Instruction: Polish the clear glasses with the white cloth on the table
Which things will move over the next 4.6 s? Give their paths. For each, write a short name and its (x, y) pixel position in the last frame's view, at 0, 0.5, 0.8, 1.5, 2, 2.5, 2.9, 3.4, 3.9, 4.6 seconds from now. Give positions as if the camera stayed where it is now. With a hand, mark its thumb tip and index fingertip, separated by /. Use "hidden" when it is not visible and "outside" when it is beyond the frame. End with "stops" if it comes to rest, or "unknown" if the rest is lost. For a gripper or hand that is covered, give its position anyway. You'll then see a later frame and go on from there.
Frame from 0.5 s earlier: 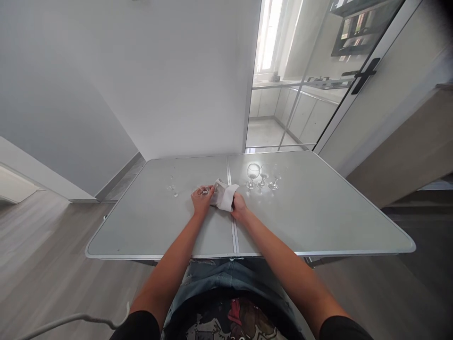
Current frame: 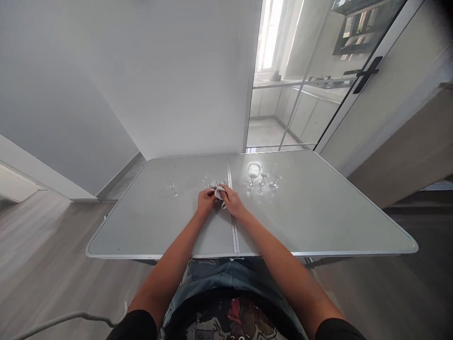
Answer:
white cloth: (220, 195) (219, 201) (219, 203) (223, 204) (221, 192) (219, 200) (220, 195) (226, 201) (226, 199) (261, 201)
clear stemmed glass: (213, 188) (213, 189) (212, 189) (215, 188) (212, 188) (213, 189) (213, 188) (208, 190) (219, 193) (261, 186)
left hand: (221, 192)/(219, 197) (212, 188)/(213, 182) (211, 188)/(211, 180) (211, 189)/(214, 180) (210, 187)/(208, 179) (208, 187)/(209, 178) (205, 186)/(209, 178) (209, 187)/(208, 178) (224, 197)/(222, 181) (233, 202)/(223, 209)
right hand: (220, 193)/(217, 188) (218, 194)/(219, 196) (219, 196)/(218, 195) (226, 187)/(223, 189) (225, 196)/(220, 195) (216, 195)/(216, 199) (222, 190)/(223, 200) (224, 194)/(225, 200) (221, 200)/(220, 200) (258, 190)/(258, 189)

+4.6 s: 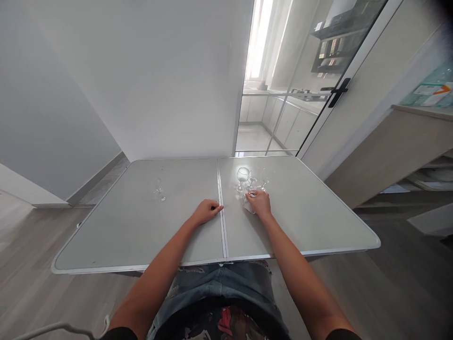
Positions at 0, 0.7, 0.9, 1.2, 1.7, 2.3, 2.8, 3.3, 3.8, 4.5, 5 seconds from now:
white cloth: (250, 205) (248, 205) (247, 205) (253, 208) (220, 209) (219, 208) (226, 199) (222, 203) (219, 204) (221, 208) (220, 202)
clear stemmed glass: (160, 189) (160, 189) (160, 189) (162, 187) (208, 203) (208, 205) (210, 193) (215, 206) (215, 204) (215, 207) (216, 203)
left hand: (223, 207)/(213, 214) (167, 192)/(164, 189) (154, 189)/(143, 190) (168, 187)/(156, 186) (211, 204)/(214, 199) (217, 207)/(214, 200) (212, 201)/(206, 186) (216, 213)/(213, 201) (215, 215)/(211, 202) (215, 217)/(214, 202) (214, 209)/(214, 198)
right hand: (247, 194)/(247, 193) (244, 197)/(254, 194) (244, 197)/(254, 196) (250, 210)/(254, 199) (225, 203)/(224, 202) (227, 202)/(227, 198) (236, 191)/(237, 188) (222, 204)/(222, 192) (227, 214)/(218, 191) (229, 216)/(226, 214) (228, 210)/(226, 207)

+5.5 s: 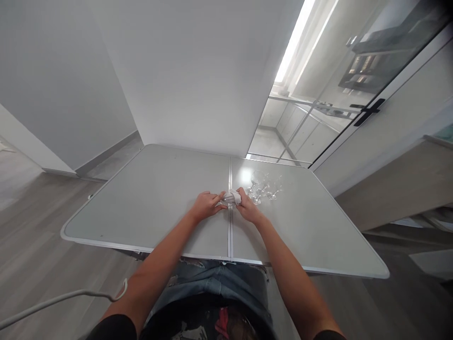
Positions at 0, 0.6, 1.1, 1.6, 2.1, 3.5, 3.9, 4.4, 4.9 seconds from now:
white cloth: (234, 198) (235, 196) (235, 193) (233, 195) (229, 191) (238, 190) (235, 186) (224, 193) (228, 186)
clear stemmed glass: (226, 199) (228, 198) (227, 196) (224, 195) (223, 193) (230, 193) stops
left hand: (227, 207)/(225, 193) (227, 206)/(225, 193) (226, 204)/(224, 190) (225, 204)/(222, 190) (224, 200)/(221, 189) (227, 205)/(228, 200) (222, 194)/(220, 203) (218, 200)/(216, 201) (221, 196)/(218, 201)
right hand: (237, 204)/(238, 199) (240, 205)/(238, 198) (239, 202)/(239, 195) (242, 201)/(237, 198) (237, 197)/(234, 192) (238, 194)/(239, 191) (243, 186)/(236, 186) (219, 200)/(218, 195) (239, 180)/(235, 184)

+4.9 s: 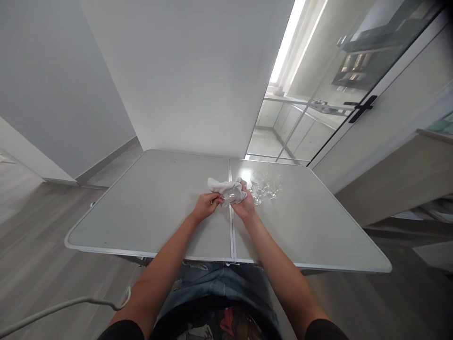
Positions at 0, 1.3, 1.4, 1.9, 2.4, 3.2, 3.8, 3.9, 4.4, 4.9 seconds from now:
white cloth: (228, 188) (229, 191) (227, 190) (222, 180) (233, 190) (224, 197) (225, 197) (224, 195) (226, 197) (226, 199)
clear stemmed glass: (229, 195) (226, 193) (225, 192) (220, 192) (227, 193) (221, 188) stops
left hand: (222, 199)/(219, 203) (221, 196)/(218, 203) (219, 193)/(216, 203) (215, 195)/(216, 200) (222, 198)/(221, 204) (219, 193)/(218, 201) (216, 189)/(216, 180) stops
right hand: (239, 182)/(235, 185) (238, 182)/(233, 182) (237, 185)/(230, 184) (226, 197)/(212, 188) (234, 180)/(228, 185) (221, 193)/(221, 196) (221, 198)/(219, 194) (221, 198)/(220, 192) (220, 199)/(220, 195) (223, 195)/(222, 195)

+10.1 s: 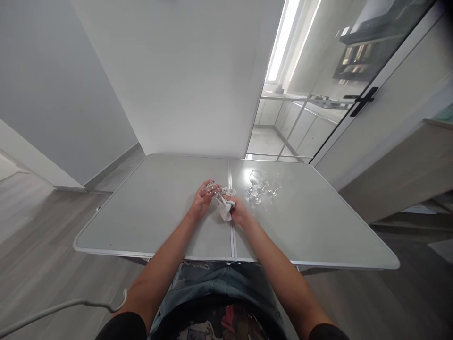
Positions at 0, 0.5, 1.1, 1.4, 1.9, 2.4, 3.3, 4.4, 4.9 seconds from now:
white cloth: (226, 204) (224, 198) (227, 202) (228, 194) (224, 196) (227, 195) (226, 196) stops
left hand: (209, 194)/(212, 182) (208, 192)/(210, 181) (222, 198)/(217, 188) (212, 189)/(204, 182) (216, 190)/(214, 187) (219, 193)/(217, 192) (221, 195)/(219, 193) (214, 191)/(213, 190) (216, 191)/(215, 190)
right hand: (222, 195)/(220, 196) (219, 198)/(220, 198) (230, 187)/(225, 190) (231, 189)/(231, 186) (222, 195)/(222, 189) (231, 190)/(228, 187) (230, 190)/(225, 188) (225, 193)/(221, 192) (226, 199)/(226, 192)

